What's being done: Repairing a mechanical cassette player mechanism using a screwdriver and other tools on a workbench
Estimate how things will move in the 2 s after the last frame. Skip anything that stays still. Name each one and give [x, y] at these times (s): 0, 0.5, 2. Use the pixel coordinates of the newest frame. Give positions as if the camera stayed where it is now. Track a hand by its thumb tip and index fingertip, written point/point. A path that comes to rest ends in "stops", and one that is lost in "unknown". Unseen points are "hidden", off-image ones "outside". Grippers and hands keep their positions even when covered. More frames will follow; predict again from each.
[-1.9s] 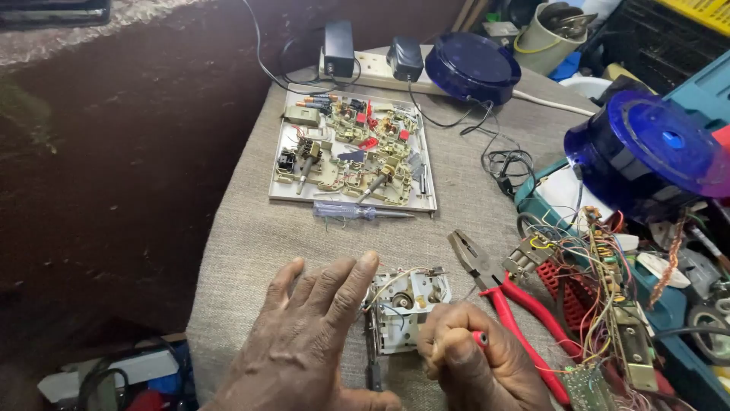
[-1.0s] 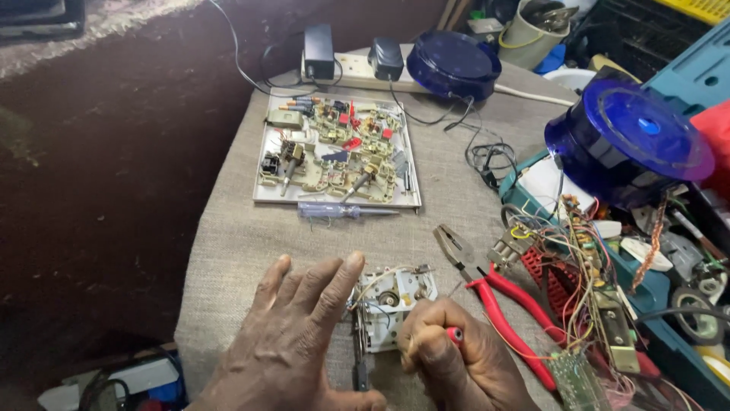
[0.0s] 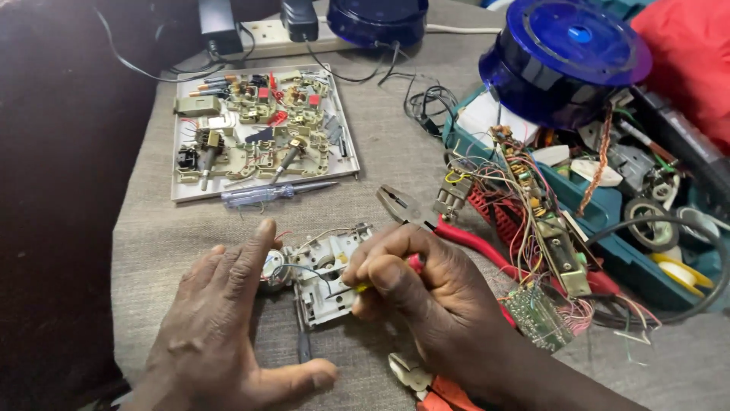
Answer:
small yellow screwdriver with red cap: [394, 273] [380, 290] [360, 304]
left hand: [328, 379]/[264, 223] [331, 381]/[267, 225] [339, 391]/[277, 234]
right hand: [381, 266]/[366, 283] [350, 291]/[344, 310] [334, 308]/[328, 321]

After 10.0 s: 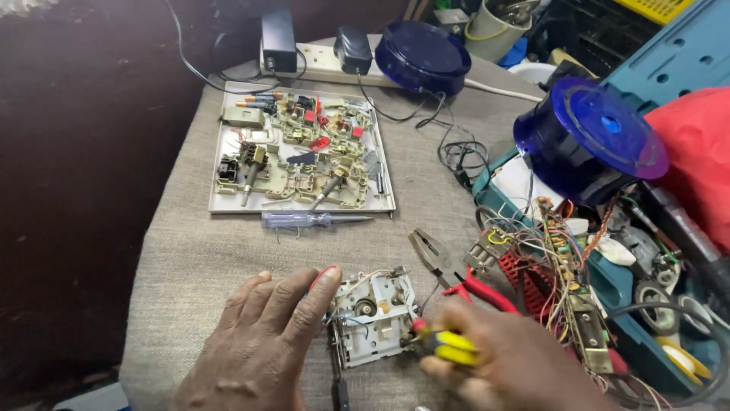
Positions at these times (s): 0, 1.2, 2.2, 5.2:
metal cassette player mechanism: [372, 316] [371, 317] [373, 306] [376, 277]
yellow and black flathead screwdriver: [439, 341] [504, 371] [530, 396] hidden
left hand: [354, 396]/[331, 272] outside/[333, 272] [371, 410]/[317, 252] [405, 375]/[337, 261]
right hand: [429, 365]/[444, 336] [667, 358]/[604, 397] outside/[572, 395] unknown

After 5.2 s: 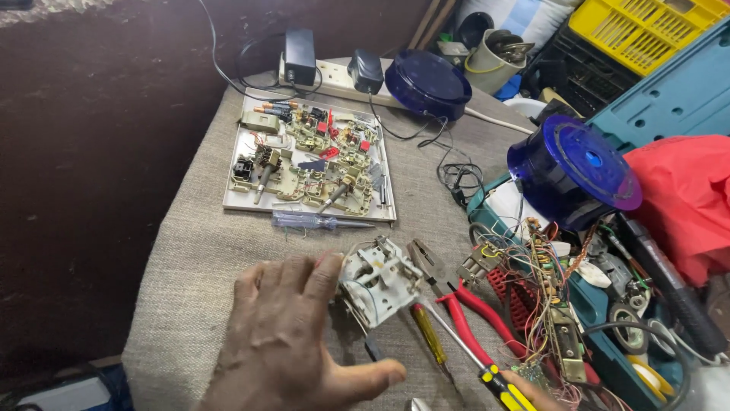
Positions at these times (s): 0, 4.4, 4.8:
metal cassette player mechanism: [376, 282] [361, 289] [368, 310]
yellow and black flathead screwdriver: hidden [528, 365] [444, 311]
left hand: [398, 376]/[340, 264] [341, 325]/[335, 265] [354, 395]/[344, 266]

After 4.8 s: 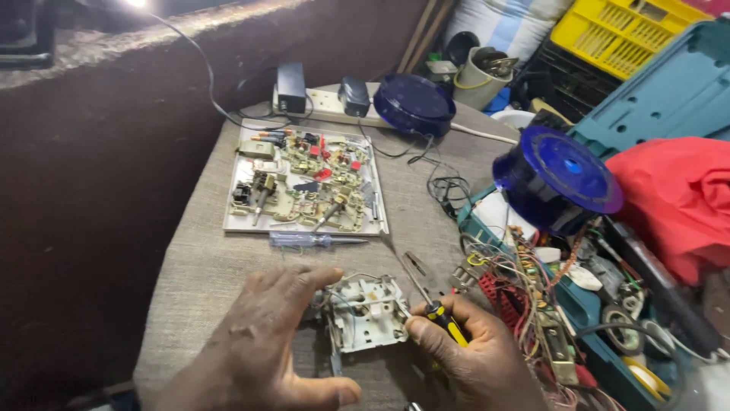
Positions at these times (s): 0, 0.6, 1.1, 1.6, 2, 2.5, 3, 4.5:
yellow and black flathead screwdriver: [437, 312] [447, 310] [446, 309] [443, 315] [451, 308] stops
left hand: [352, 392]/[340, 272] [357, 395]/[338, 265] [358, 390]/[340, 272] [354, 396]/[347, 272] outside/[348, 269] [369, 408]/[352, 268] [369, 409]/[355, 295] [371, 404]/[341, 295]

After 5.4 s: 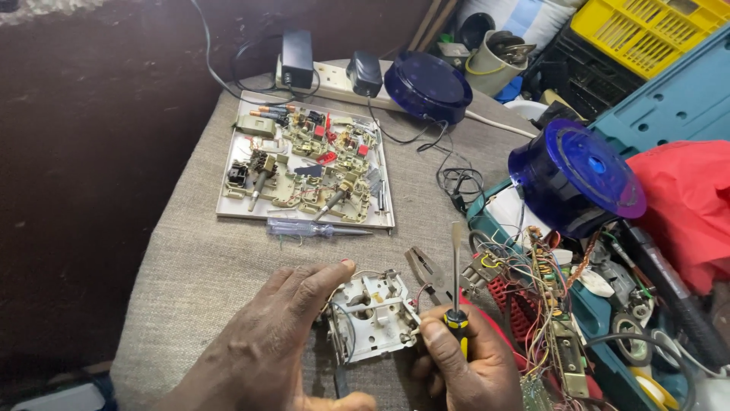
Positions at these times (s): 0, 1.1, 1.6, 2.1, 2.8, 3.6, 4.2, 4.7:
metal cassette player mechanism: [372, 315] [365, 341] [365, 343] [368, 355] [371, 365] [371, 353] stops
yellow and black flathead screwdriver: [456, 320] [451, 330] [448, 317] [440, 318] [445, 321] [449, 321] [445, 321] [443, 324]
left hand: [368, 407]/[350, 267] [343, 409]/[356, 285] [345, 406]/[357, 286] [344, 392]/[359, 292] [341, 395]/[363, 308] [356, 399]/[353, 291] [372, 405]/[363, 285] [371, 407]/[371, 294]
right hand: [431, 323]/[424, 330] [424, 337]/[418, 319] [421, 329]/[410, 297] [410, 338]/[409, 305] [415, 337]/[414, 310] [416, 333]/[415, 316] [416, 334]/[416, 317] [413, 341]/[414, 322]

